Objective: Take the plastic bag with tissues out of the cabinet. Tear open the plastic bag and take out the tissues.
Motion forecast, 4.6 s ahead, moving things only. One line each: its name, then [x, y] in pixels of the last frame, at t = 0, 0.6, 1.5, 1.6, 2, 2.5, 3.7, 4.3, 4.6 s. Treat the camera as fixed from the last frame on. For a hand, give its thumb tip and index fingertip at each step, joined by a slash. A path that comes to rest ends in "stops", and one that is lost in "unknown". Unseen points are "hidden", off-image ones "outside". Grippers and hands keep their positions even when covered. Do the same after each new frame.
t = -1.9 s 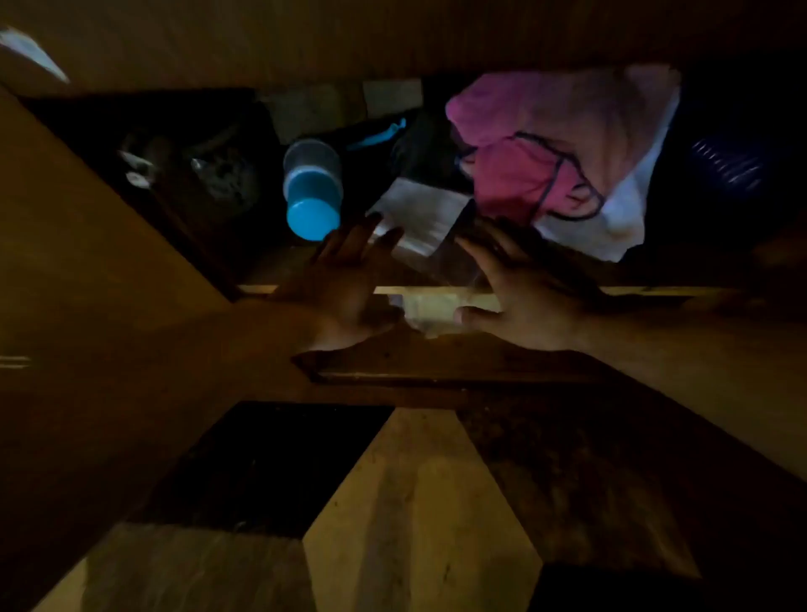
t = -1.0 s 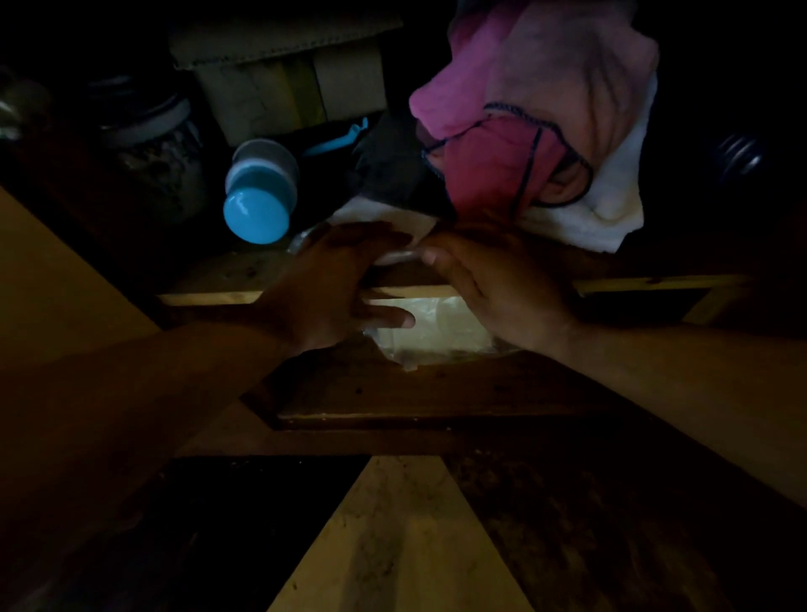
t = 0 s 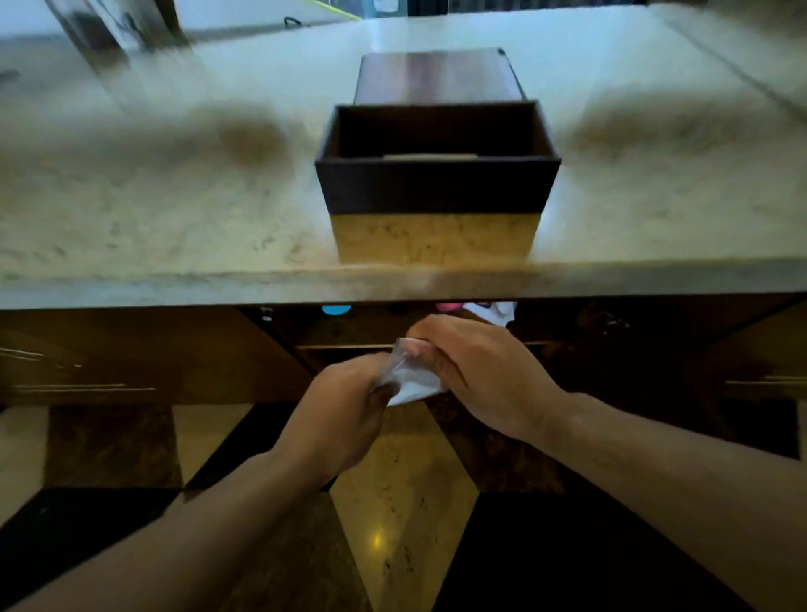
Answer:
clear plastic zip bag: [409, 372] outside outside outside outside [216, 18] outside outside outside
stack of white tissues: [411, 385] [398, 23] outside outside [189, 10] [217, 22] outside outside outside
left hand: [394, 379]/[408, 371] [321, 48]/[355, 55] outside outside [198, 65]/[212, 50] [190, 40]/[181, 66] outside/[242, 22] [225, 0]/[240, 6] [226, 25]/[240, 31]
right hand: [414, 343]/[408, 341] outside outside outside outside [211, 8]/[221, 33] outside/[250, 15] [241, 5]/[245, 26] [239, 15]/[246, 40]

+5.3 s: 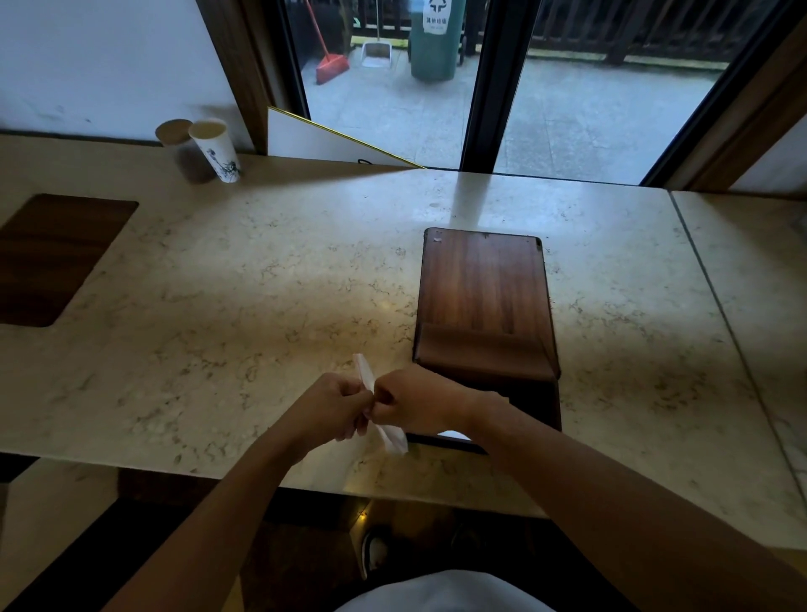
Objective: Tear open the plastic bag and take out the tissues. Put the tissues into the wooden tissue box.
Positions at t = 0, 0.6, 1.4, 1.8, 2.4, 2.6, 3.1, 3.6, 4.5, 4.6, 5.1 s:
clear plastic zip bag: [381, 416] [381, 406] [377, 403] [383, 405] [389, 383] [387, 385] [395, 396] [398, 392] [298, 392] [306, 395] [343, 407]
stack of white tissues: [391, 435] [384, 422] [381, 418] [385, 423] [376, 394] [372, 397] [376, 399] [388, 394] [445, 375] stops
left hand: [369, 398]/[372, 420] [363, 392]/[351, 414] [363, 383]/[362, 410] [372, 398]/[374, 420] [350, 372]/[368, 377] [365, 393]/[375, 378] [375, 391]/[382, 376] [374, 388]/[381, 385] [269, 411]/[276, 409] [279, 420]/[287, 418] [332, 450]/[338, 484]
right hand: [369, 406]/[387, 413] [376, 385]/[392, 407] [365, 361]/[376, 381] [389, 394]/[385, 387] [392, 374]/[392, 347] [418, 367]/[412, 360] [425, 403]/[418, 387] [411, 393]/[410, 378] [465, 367]/[462, 359] stops

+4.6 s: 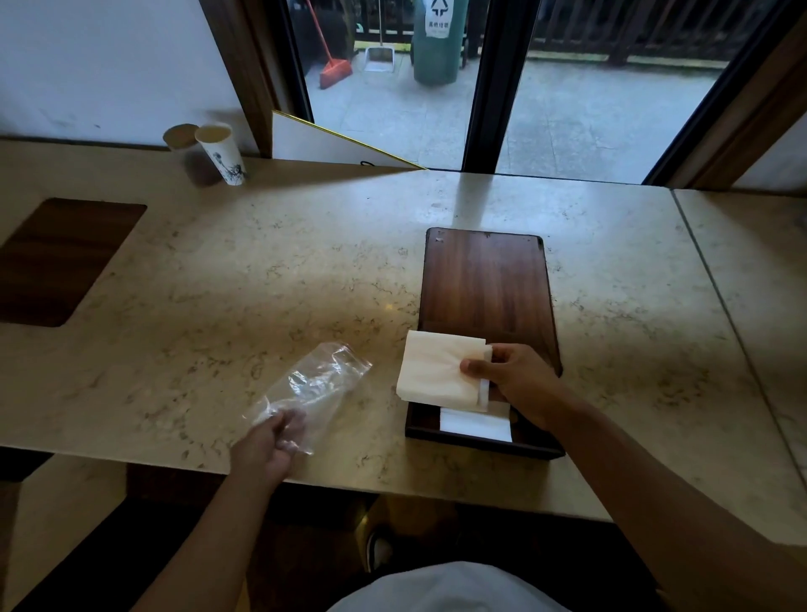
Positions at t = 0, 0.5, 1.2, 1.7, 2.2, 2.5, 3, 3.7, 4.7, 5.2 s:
clear plastic zip bag: [310, 392] [348, 404] [361, 406] stops
stack of white tissues: [444, 371] [442, 370] [434, 379] [451, 390] [469, 400] [472, 408] stops
wooden tissue box: [484, 416] [484, 416] [484, 416] [484, 416] [484, 416] [484, 416] [484, 416] [489, 400] [488, 400] [497, 400]
left hand: [284, 416]/[291, 414] [336, 446]/[342, 480] [403, 336]/[431, 360] [449, 365]/[444, 370] [451, 383]/[450, 379] [440, 397]/[439, 403] [445, 399]/[439, 400] [423, 330]/[425, 337] [422, 314]/[423, 317] [414, 323]/[419, 335]
right hand: [463, 363]/[461, 355] [460, 362]/[460, 353] [457, 368]/[455, 357] [465, 377]/[470, 367] [491, 395]/[495, 386] [503, 403]/[511, 415] [501, 404]/[515, 404] [557, 341]/[555, 340] [558, 331]/[560, 329] [593, 343]/[581, 356]

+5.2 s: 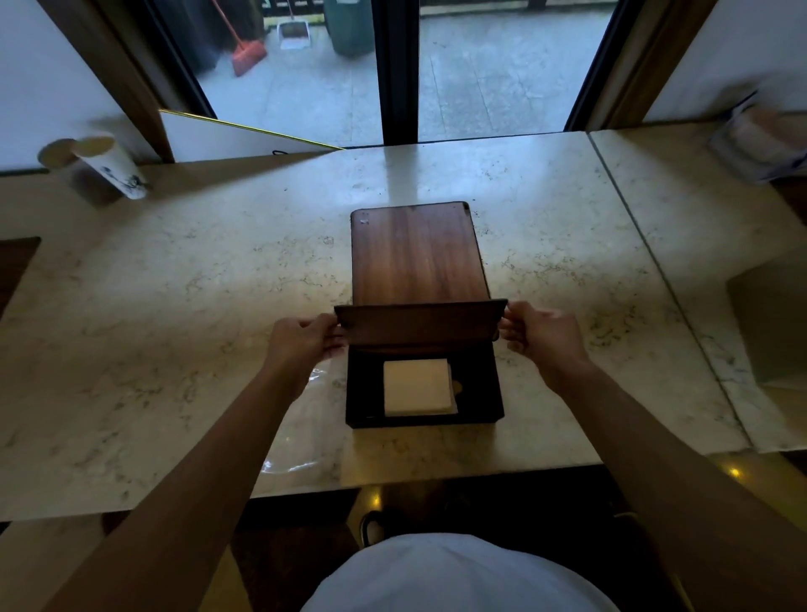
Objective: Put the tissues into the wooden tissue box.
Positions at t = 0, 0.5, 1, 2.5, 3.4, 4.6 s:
stack of white tissues: [417, 387] [417, 387] hidden hidden [421, 353] [421, 381]
left hand: [332, 316]/[340, 327] [334, 375]/[338, 376] [344, 403]/[354, 392] [360, 349]/[354, 382] [354, 365]/[348, 360] [354, 398]/[341, 374]
right hand: [509, 303]/[500, 318] [509, 372]/[506, 374] [497, 394]/[485, 400] [482, 347]/[487, 375] [494, 359]/[498, 351] [488, 392]/[495, 365]

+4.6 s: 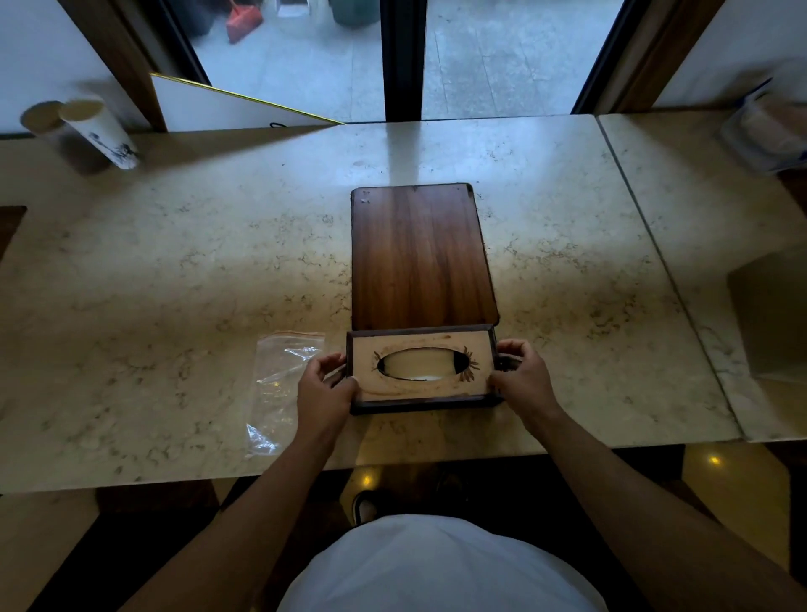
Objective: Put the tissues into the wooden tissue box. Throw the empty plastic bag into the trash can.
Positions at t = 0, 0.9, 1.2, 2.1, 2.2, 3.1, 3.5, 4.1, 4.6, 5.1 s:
clear plastic zip bag: [281, 391] [281, 391] [272, 395] [266, 409] [263, 407] [319, 389] [363, 386] [466, 414] [459, 451] [443, 460]
left hand: [353, 379]/[340, 355] [228, 383]/[219, 375] [230, 399]/[221, 396] [242, 415]/[246, 422] [240, 417]/[243, 420] [285, 387]/[293, 393] [320, 383]/[329, 377] [388, 396]/[405, 392] [443, 400]/[427, 364] [397, 370]/[405, 361]
right hand: [488, 377]/[496, 350] [308, 348]/[319, 324] [298, 382]/[314, 359] [294, 403]/[294, 405] [290, 399]/[293, 401] [366, 372]/[364, 374] [409, 364]/[400, 362] [491, 358]/[490, 361] [463, 368]/[448, 378] [457, 385]/[441, 390]

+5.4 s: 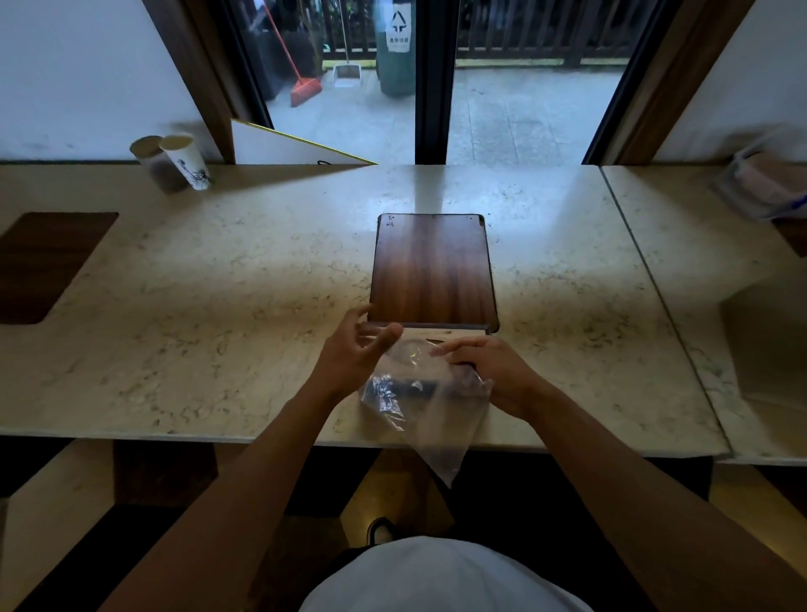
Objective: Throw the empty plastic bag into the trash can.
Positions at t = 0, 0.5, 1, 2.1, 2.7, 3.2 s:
clear plastic zip bag: [426, 401] [435, 365] [427, 362] [573, 428] [762, 548] outside
left hand: [399, 324]/[375, 306] [399, 368]/[413, 378] [385, 360]/[395, 354] [545, 405]/[547, 404] [748, 513]/[752, 507] [718, 584]/[721, 577]
right hand: [450, 355]/[432, 353] [468, 338]/[451, 323] [469, 346]/[456, 344] [622, 439]/[640, 425] [803, 601]/outside outside

